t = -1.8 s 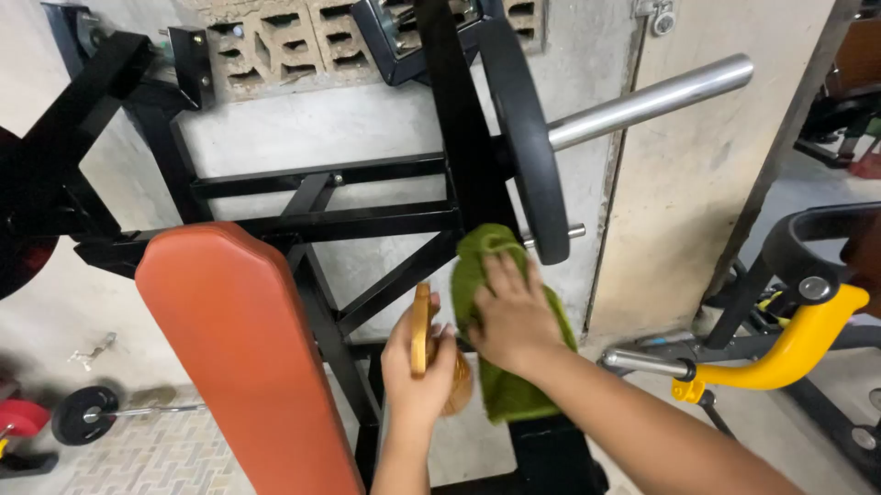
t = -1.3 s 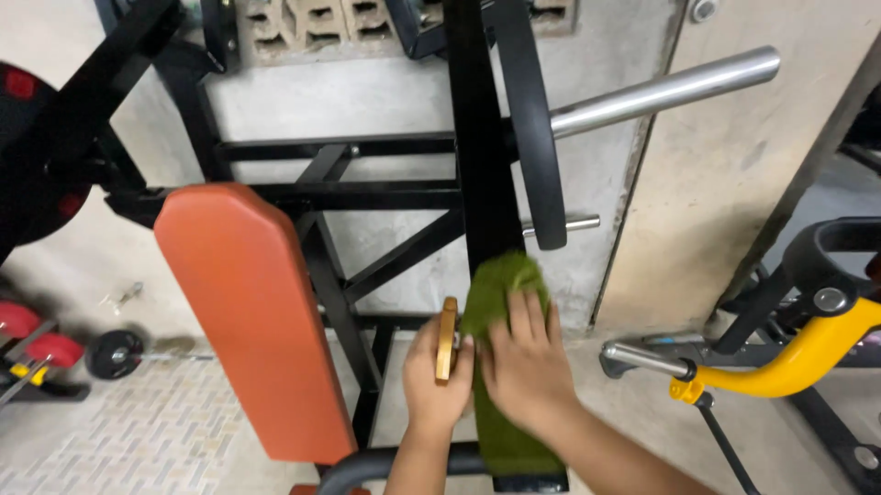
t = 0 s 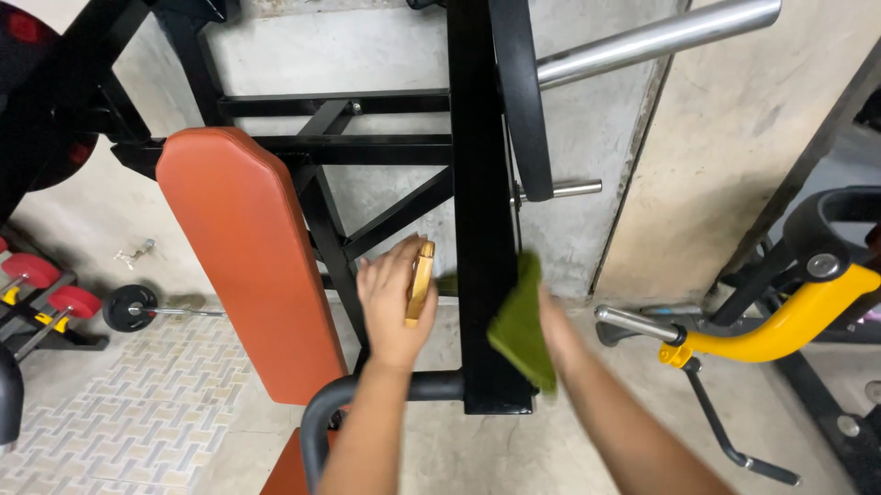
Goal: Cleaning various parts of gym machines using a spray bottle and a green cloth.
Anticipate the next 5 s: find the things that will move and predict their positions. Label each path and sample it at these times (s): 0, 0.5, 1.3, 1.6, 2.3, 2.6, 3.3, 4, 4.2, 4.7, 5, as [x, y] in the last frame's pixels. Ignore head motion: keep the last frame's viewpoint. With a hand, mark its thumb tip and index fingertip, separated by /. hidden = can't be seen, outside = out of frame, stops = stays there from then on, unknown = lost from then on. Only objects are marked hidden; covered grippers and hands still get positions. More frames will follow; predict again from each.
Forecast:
gold spray bottle: [420, 289] [423, 302] [354, 394] [323, 438] [312, 453] [297, 470] [391, 450] [395, 441] [373, 461] [360, 455] [348, 461]
green cloth: [523, 327] [530, 254] [516, 313] [517, 330] [426, 366] [417, 413] [523, 344] [486, 358] [474, 353] [422, 401] [441, 404]
left hand: [429, 284]/[420, 241] [429, 314]/[431, 266] [361, 369]/[344, 330] [328, 410]/[312, 362] [319, 431]/[315, 387] [307, 445]/[303, 404] [404, 420]/[403, 381] [406, 416]/[405, 377] [385, 436]/[389, 395] [371, 428]/[372, 384] [357, 428]/[357, 386]
right hand: [526, 286]/[504, 293] [514, 208]/[523, 211] [492, 319]/[493, 298] [496, 383]/[491, 367] [374, 412]/[388, 408] [362, 443]/[369, 423] [529, 301]/[545, 300] [484, 372]/[496, 332] [482, 380]/[485, 328] [407, 397]/[412, 377] [396, 422]/[400, 405]

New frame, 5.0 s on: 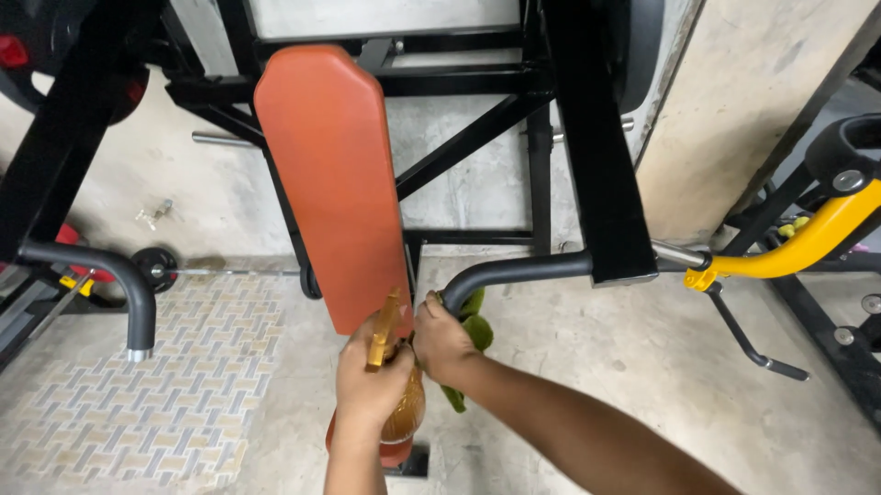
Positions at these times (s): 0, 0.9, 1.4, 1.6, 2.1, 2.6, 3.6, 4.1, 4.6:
gold spray bottle: [396, 378] [469, 343] [514, 334] [509, 335] [501, 327] [505, 332] [517, 333] [523, 316] [665, 275]
green cloth: [471, 337] [703, 229] [632, 254] [651, 233] [653, 272] [657, 286] [667, 263] [669, 207] [639, 268]
left hand: [403, 348]/[399, 311] [481, 330]/[474, 274] [531, 316]/[529, 271] [522, 318]/[524, 274] [521, 312]/[515, 264] [529, 314]/[524, 270] [538, 317]/[532, 263] [538, 292]/[521, 251] [684, 243]/[671, 183]
right hand: [429, 355]/[430, 340] [670, 274]/[693, 229] [618, 279]/[638, 252] [633, 220]/[675, 208] [634, 284]/[670, 258] [680, 247]/[644, 247] [652, 275]/[684, 258] [652, 179]/[669, 182] [631, 298]/[641, 243]

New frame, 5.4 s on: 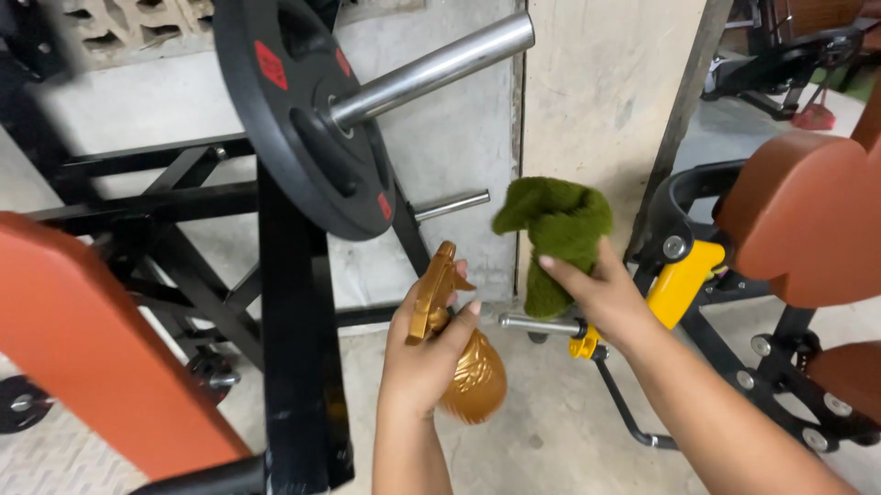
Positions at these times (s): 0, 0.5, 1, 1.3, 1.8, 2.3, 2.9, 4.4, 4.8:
gold spray bottle: [461, 346] [494, 253] [537, 169] [540, 148] [536, 143] [505, 165] [491, 210] [518, 198] [520, 200]
green cloth: [556, 231] [580, 68] [540, 30] [546, 63] [572, 47] [537, 114] [494, 218] [521, 220] [533, 226]
left hand: [479, 309]/[457, 265] [513, 217]/[496, 194] [545, 142]/[521, 121] [537, 122]/[515, 109] [536, 121]/[521, 111] [506, 148]/[490, 142] [493, 203]/[478, 196] [519, 191]/[502, 187] [519, 192]/[500, 189]
right hand: [550, 261]/[549, 236] [558, 91]/[595, 47] [532, 2]/[523, 0] [552, 13]/[521, 36] [580, 11]/[549, 44] [534, 82]/[517, 98] [501, 227]/[499, 216] [532, 230]/[525, 215] [530, 216]/[527, 226]

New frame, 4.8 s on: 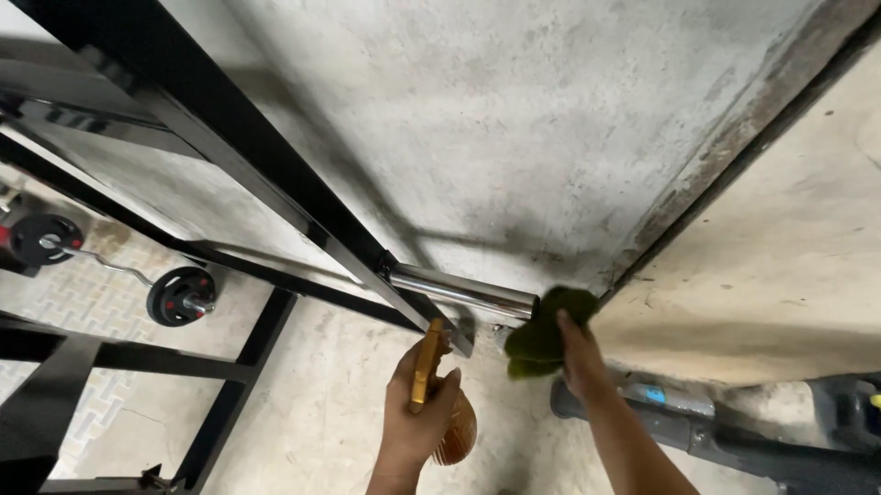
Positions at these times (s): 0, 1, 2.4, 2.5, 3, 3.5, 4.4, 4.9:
gold spray bottle: [440, 399] [367, 424] outside outside outside outside outside outside
green cloth: [548, 330] [408, 268] outside outside outside outside outside outside
left hand: [455, 375]/[436, 331] [382, 411]/[366, 369] outside outside outside outside outside outside
right hand: [549, 315]/[546, 313] [416, 280]/[415, 266] outside/[543, 476] outside outside outside unknown

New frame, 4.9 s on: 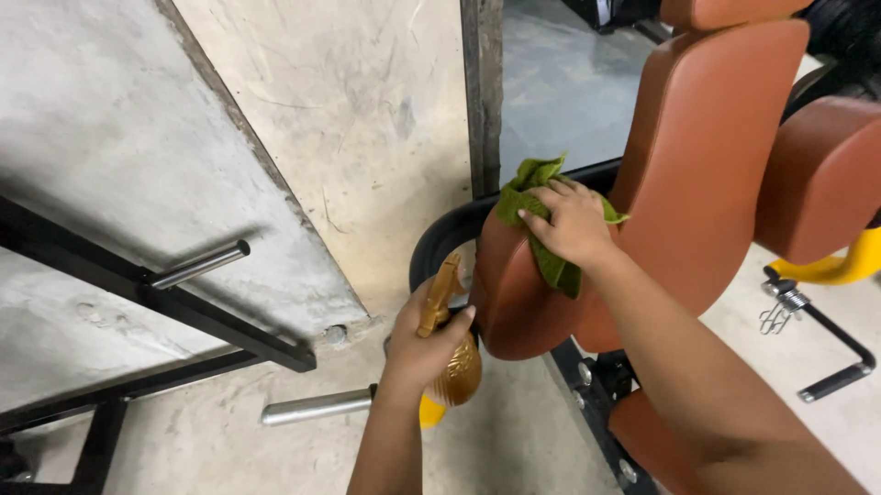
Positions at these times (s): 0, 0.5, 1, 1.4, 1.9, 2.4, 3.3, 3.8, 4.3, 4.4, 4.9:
gold spray bottle: [453, 344] [458, 340] [508, 303] [588, 225] [643, 96] [669, 86] [631, 83] [601, 98] [642, 84] [648, 70] [681, 32]
green cloth: [548, 213] [556, 201] [579, 206] [593, 226] outside outside outside outside outside outside outside
left hand: [471, 312]/[459, 270] [483, 310]/[470, 277] [531, 259]/[519, 234] [610, 189]/[594, 158] [703, 19]/[670, 9] [733, 9]/outside [678, 4]/[654, 5] [650, 26]/[622, 31] [692, 16]/[676, 18] [697, 4]/outside outside
right hand: [524, 216]/[532, 190] [528, 205]/[547, 172] [566, 236]/[580, 184] [592, 224]/[586, 194] outside outside outside outside [642, 71]/[634, 45] [656, 52]/[647, 22] outside

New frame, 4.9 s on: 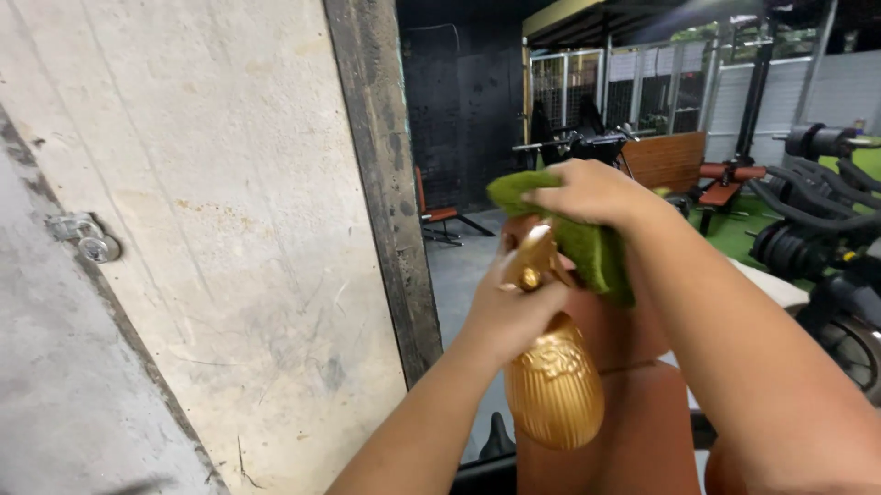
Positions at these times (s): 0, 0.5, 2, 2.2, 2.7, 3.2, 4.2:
gold spray bottle: [549, 346] [545, 356] [482, 394] [479, 402] [497, 380] [521, 344] [532, 385]
green cloth: [575, 231] [669, 232] [655, 294] [606, 333] [545, 262] [617, 386] [631, 288]
left hand: [562, 289]/[563, 264] [564, 299]/[575, 274] [508, 347]/[521, 323] [512, 354]/[519, 341] [520, 328]/[519, 310] [547, 281]/[529, 282] [540, 323]/[499, 269]
right hand: [525, 200]/[531, 195] [666, 186]/[644, 189] [656, 273]/[680, 249] [606, 357]/[604, 305] [528, 299]/[516, 241] [593, 402]/[613, 372] [662, 238]/[666, 231]

